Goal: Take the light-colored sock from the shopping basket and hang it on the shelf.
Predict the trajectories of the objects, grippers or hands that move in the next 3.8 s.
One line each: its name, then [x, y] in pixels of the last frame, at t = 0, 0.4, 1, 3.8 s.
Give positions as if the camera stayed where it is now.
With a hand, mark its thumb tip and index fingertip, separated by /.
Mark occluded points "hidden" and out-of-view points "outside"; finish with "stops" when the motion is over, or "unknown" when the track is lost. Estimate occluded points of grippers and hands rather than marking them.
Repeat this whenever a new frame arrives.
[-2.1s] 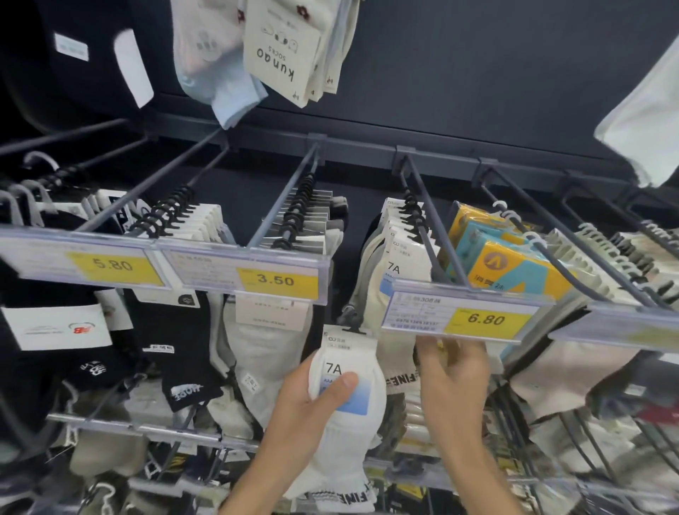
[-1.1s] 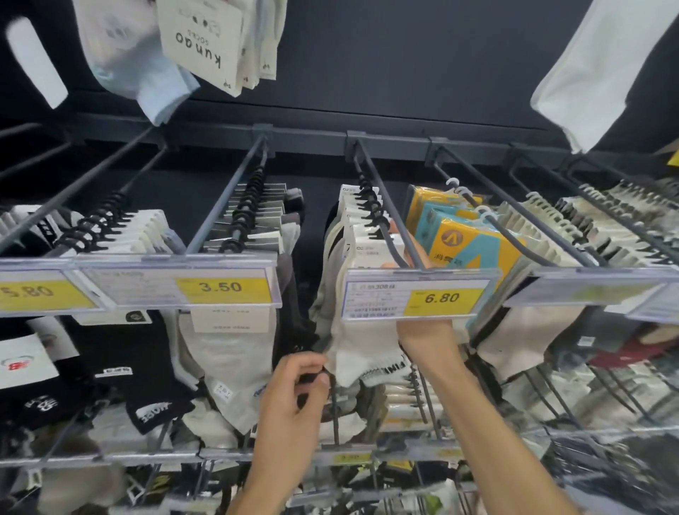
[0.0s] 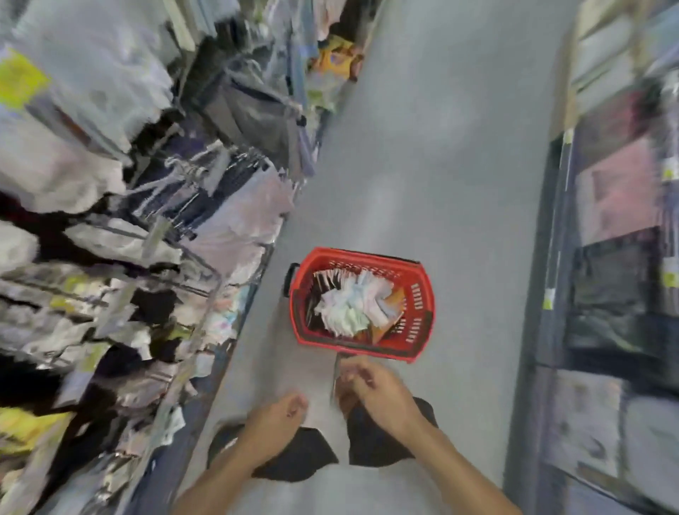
left hand: [304, 406]/[308, 408] [350, 335]/[354, 337] [386, 304]/[392, 294] unknown
right hand: [355, 379]/[339, 372] [384, 315]/[383, 310] [390, 295]/[392, 302] unknown

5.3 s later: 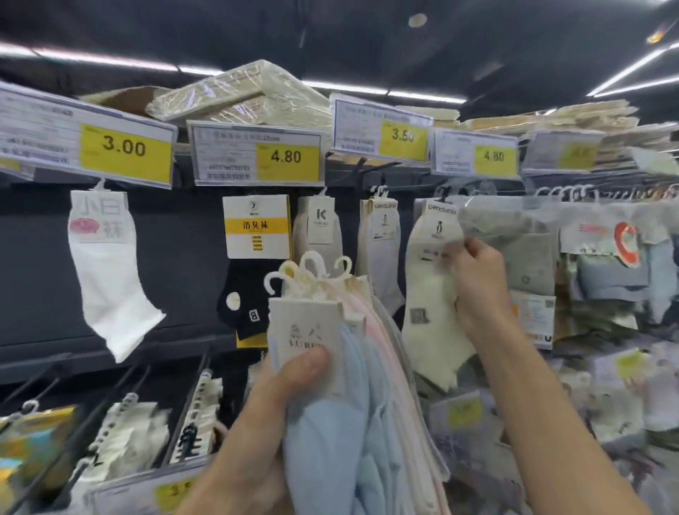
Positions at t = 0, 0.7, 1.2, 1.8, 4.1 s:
bundle of pastel socks: [366, 404] outside outside outside outside
cream penguin-label socks: [435, 295] [391, 287] stops
light blue socks: [329, 414] outside outside outside [312, 409]
left hand: [327, 416]/[355, 342] [372, 507]/[372, 449] outside outside outside/[309, 508]
right hand: [450, 243]/[437, 246] [415, 265]/[431, 239] outside outside [332, 477]/[333, 467]

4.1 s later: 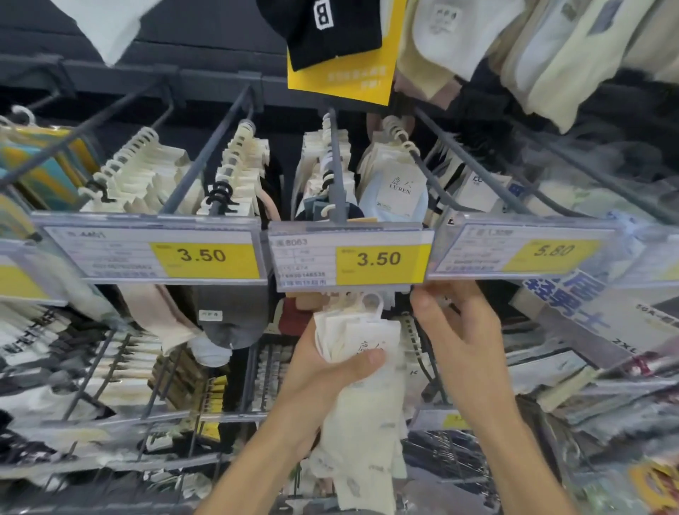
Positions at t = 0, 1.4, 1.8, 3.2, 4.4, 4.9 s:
bundle of pastel socks: [359, 398] [344, 378] [345, 384] [353, 386] [396, 372] [403, 319]
cream Luren socks: [363, 409] hidden [403, 235] hidden hidden hidden
pale pink Luren socks: hidden [344, 381] [344, 386] [420, 238] [413, 226] hidden
left hand: [385, 359]/[365, 306] [355, 345]/[356, 315] [370, 341]/[353, 312] [364, 330]/[364, 306] [411, 347]/[402, 319] [377, 340]/[378, 319]

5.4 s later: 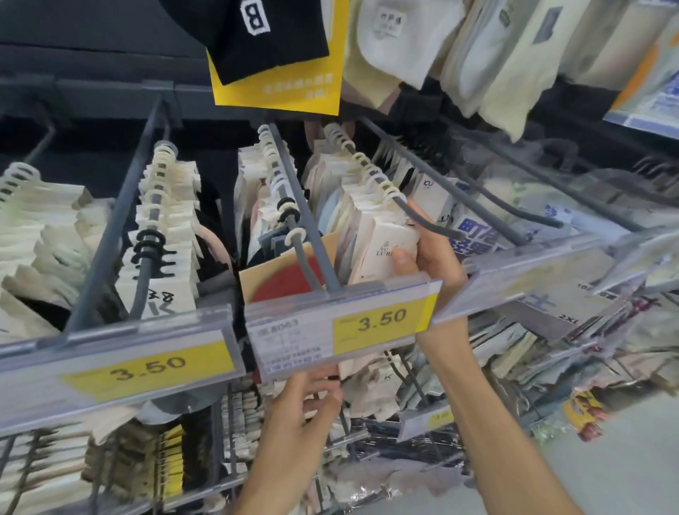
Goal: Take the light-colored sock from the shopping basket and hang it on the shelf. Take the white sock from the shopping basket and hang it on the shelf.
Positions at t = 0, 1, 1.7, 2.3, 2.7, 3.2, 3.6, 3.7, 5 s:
left hand: [336, 385]/[337, 369] outside outside outside outside outside outside outside outside
right hand: [395, 282]/[405, 279] outside outside outside outside outside outside outside unknown

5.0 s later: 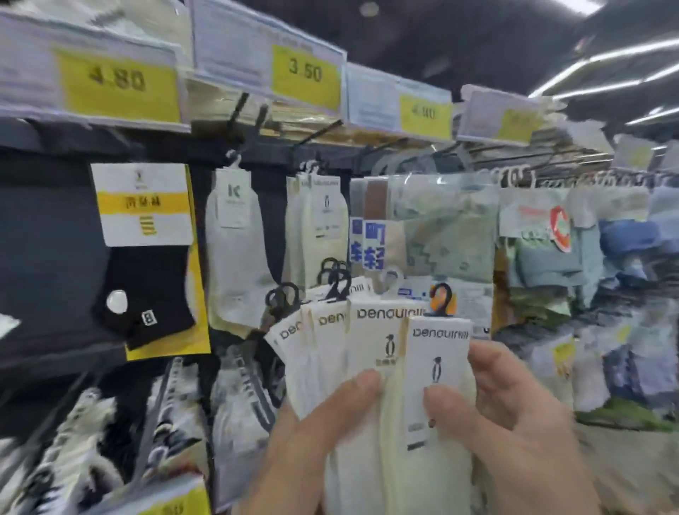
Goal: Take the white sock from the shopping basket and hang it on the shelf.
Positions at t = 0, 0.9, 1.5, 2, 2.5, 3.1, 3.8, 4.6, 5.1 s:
bundle of penguin-label socks: [366, 409] [302, 388] [304, 393] [303, 389] [272, 370] [300, 400] [311, 394] [275, 369] [272, 367]
pale yellow penguin-label socks: [430, 425] [405, 334] [346, 269] [341, 226] [341, 226] hidden hidden hidden hidden
white penguin-label socks: hidden [337, 413] [326, 416] [328, 405] [354, 359] [349, 266] [356, 228] [356, 228] hidden
pale green penguin-label socks: hidden hidden hidden hidden [273, 371] [309, 412] [319, 405] [334, 388] [349, 348]
left hand: [354, 413]/[366, 382] [322, 312]/[302, 275] [325, 318]/[313, 293] [285, 309]/[305, 290] [284, 312]/[289, 286] [301, 315]/[299, 301] [289, 300]/[309, 283] [268, 290]/[284, 264] [255, 301]/[269, 271]
right hand: [414, 463]/[423, 358] [394, 238]/[385, 229] [336, 216]/[336, 190] [306, 323]/[312, 274] [365, 266]/[361, 242] [350, 211]/[349, 185] [290, 326]/[298, 264] [322, 296]/[316, 273] [353, 249]/[357, 233]

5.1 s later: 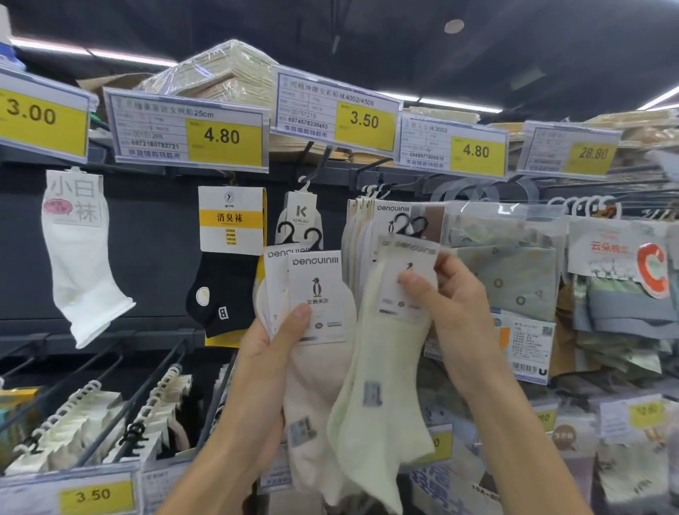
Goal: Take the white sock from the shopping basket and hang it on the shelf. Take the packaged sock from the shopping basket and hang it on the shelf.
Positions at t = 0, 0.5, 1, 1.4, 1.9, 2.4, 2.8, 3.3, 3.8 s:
bundle of penguin-label socks: [313, 372] [325, 380] [330, 376] [393, 346] [397, 299] hidden hidden hidden hidden
pale green penguin-label socks: [387, 366] [398, 288] [390, 273] [390, 273] hidden hidden hidden hidden hidden
left hand: [305, 312]/[319, 287] [313, 315]/[330, 296] [325, 310]/[344, 295] [365, 345]/[367, 353] [360, 362]/[373, 353] outside unknown
right hand: [399, 273]/[405, 258] [403, 224]/[414, 189] [375, 283]/[360, 263] [413, 260]/[411, 249] [401, 243]/[408, 213] outside unknown

